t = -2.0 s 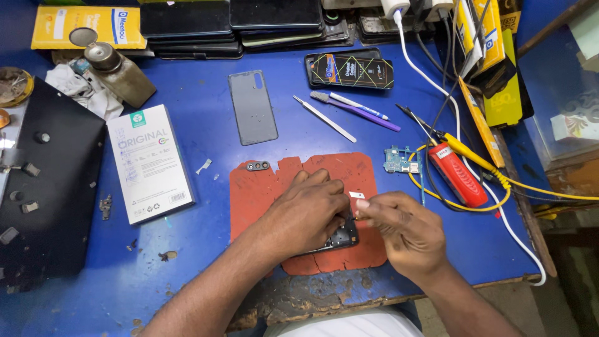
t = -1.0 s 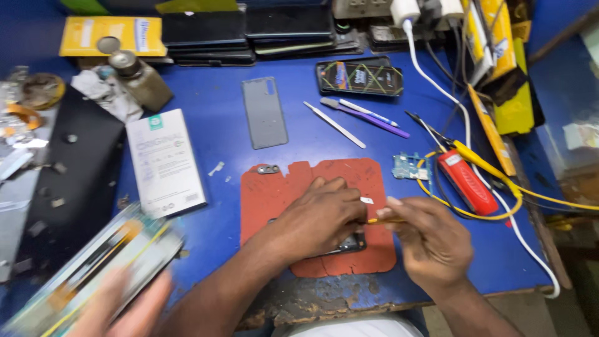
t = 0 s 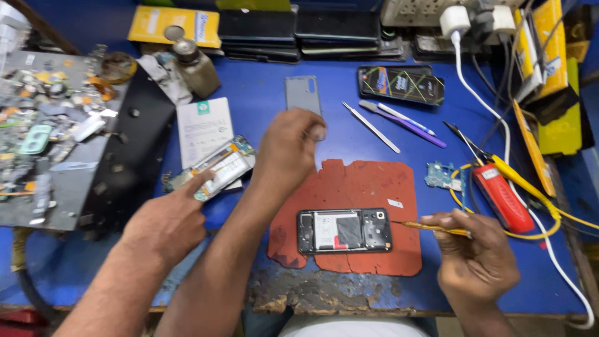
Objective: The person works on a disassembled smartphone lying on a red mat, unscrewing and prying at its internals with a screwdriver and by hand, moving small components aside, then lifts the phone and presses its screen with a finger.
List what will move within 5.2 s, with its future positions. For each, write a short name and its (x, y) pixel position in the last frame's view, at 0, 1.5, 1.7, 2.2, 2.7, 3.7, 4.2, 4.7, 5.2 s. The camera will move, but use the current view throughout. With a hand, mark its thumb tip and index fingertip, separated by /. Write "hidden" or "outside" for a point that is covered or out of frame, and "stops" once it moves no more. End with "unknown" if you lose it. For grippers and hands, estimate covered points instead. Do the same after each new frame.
yellow precision screwdriver: (434, 228) (385, 241) (387, 240) (387, 240) (387, 239) (389, 245) (393, 246) (404, 244) (396, 245)
left hand: (318, 130)/(320, 125) (352, 234)/(360, 205) (353, 234)/(359, 204) (353, 233)/(360, 204) (352, 233)/(358, 204) (361, 263)/(360, 242) (366, 261)/(363, 242) (356, 258)/(360, 243) (357, 256)/(360, 244)
right hand: (438, 230)/(456, 214) (387, 246)/(380, 237) (393, 241)/(384, 230) (394, 239)/(388, 230) (394, 235)/(386, 225) (399, 245)/(381, 229) (401, 246)/(398, 229) (407, 241)/(411, 221) (403, 244)/(397, 231)

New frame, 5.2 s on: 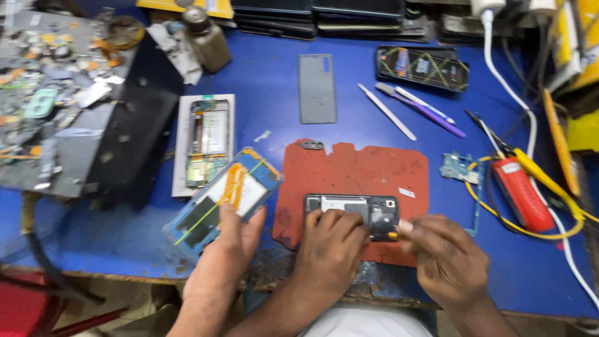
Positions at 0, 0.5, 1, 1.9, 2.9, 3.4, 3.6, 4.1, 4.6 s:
right hand: (412, 235)/(407, 221) (407, 237)/(398, 229) (415, 232)/(404, 220) (410, 235)/(402, 224) (412, 241)/(405, 219) (416, 236)/(424, 220) (419, 228)/(419, 213) (421, 230)/(428, 214) (412, 235)/(417, 217)

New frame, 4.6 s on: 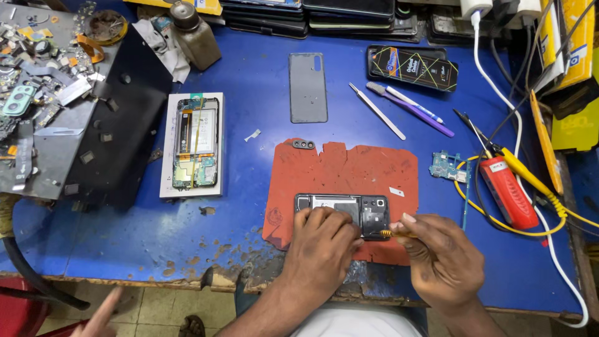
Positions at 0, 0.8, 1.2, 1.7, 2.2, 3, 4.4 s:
yellow precision screwdriver: (401, 234) (416, 238) (416, 239) (408, 239) (405, 231) stops
left hand: (358, 244)/(357, 234) (346, 247)/(357, 237) (342, 247)/(356, 234) (344, 245)/(356, 233) (348, 239)/(356, 232) (381, 179)/(392, 170) (369, 213)/(366, 205)
right hand: (402, 233)/(407, 216) (416, 238)/(426, 217) (415, 239)/(423, 219) (414, 235)/(416, 225) (413, 232)/(411, 221) (421, 223)/(415, 213) (402, 217)/(389, 218)

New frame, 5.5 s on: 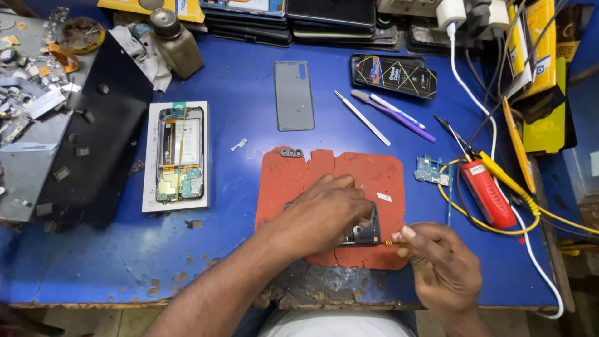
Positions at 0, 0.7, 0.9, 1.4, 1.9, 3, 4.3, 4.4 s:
yellow precision screwdriver: (404, 244) (410, 234) (410, 231) (392, 236) (388, 226) (393, 224) (401, 231) (401, 230)
left hand: (355, 222)/(360, 223) (367, 238)/(362, 231) (343, 211)/(353, 211) (278, 121)/(277, 125) (298, 103)/(292, 107) (355, 229)/(368, 205) (363, 242)/(370, 221) (366, 244)/(371, 225)
right hand: (410, 250)/(409, 229) (411, 232)/(425, 216) (409, 231)/(415, 208) (399, 239)/(387, 223) (397, 231)/(379, 217) (393, 229)/(390, 207) (408, 234)/(410, 210) (405, 232)/(410, 209)

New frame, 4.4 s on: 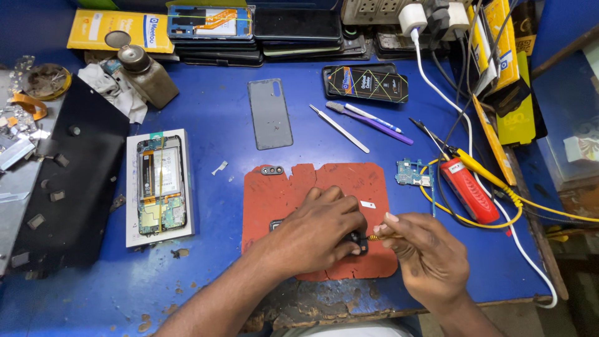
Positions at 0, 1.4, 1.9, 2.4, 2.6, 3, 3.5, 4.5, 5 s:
black smartphone with its back removed: (319, 238) (320, 239) (320, 238) (320, 239) (320, 240) (321, 239) (317, 238) (360, 237) (361, 236)
yellow precision screwdriver: (386, 237) (380, 237) (382, 237) (386, 236) (385, 237) (389, 236) (413, 234) (355, 258) (341, 268)
left hand: (354, 254)/(357, 234) (344, 246)/(350, 229) (345, 247)/(351, 228) (344, 247)/(353, 231) (343, 246)/(353, 231) (345, 243)/(351, 220) (286, 274)/(278, 214) (328, 271)/(316, 214) (327, 269)/(317, 216)
right hand: (390, 238)/(390, 215) (384, 239)/(376, 220) (392, 241)/(383, 219) (391, 236)/(389, 217) (387, 237)/(386, 217) (389, 237)/(393, 217) (416, 235)/(432, 220) (363, 257)/(363, 243) (334, 285)/(333, 284)

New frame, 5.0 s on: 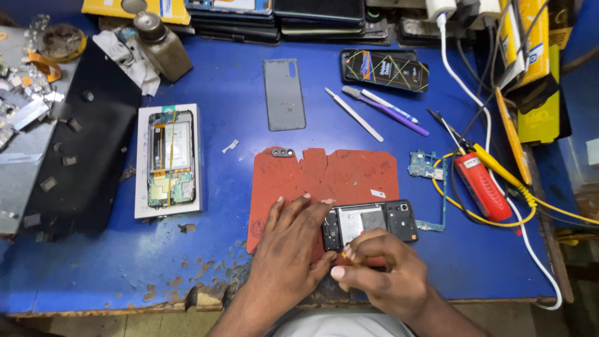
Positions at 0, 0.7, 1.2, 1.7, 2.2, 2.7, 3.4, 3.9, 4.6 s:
yellow precision screwdriver: (347, 255) (338, 237) (341, 236) (346, 241) (354, 247) (359, 248) (337, 247) stops
left hand: (331, 255)/(326, 202) (330, 256)/(324, 207) (329, 256)/(324, 206) (331, 256)/(325, 207) (332, 258)/(329, 212) (327, 254)/(324, 248) (318, 256)/(319, 245) stops
right hand: (339, 271)/(339, 270) (359, 256)/(334, 243) (351, 257)/(338, 244) (359, 252)/(343, 240) (363, 252)/(353, 239) (366, 248)/(366, 230) (342, 258)/(329, 253) (341, 252)/(322, 250) (345, 254)/(325, 250)

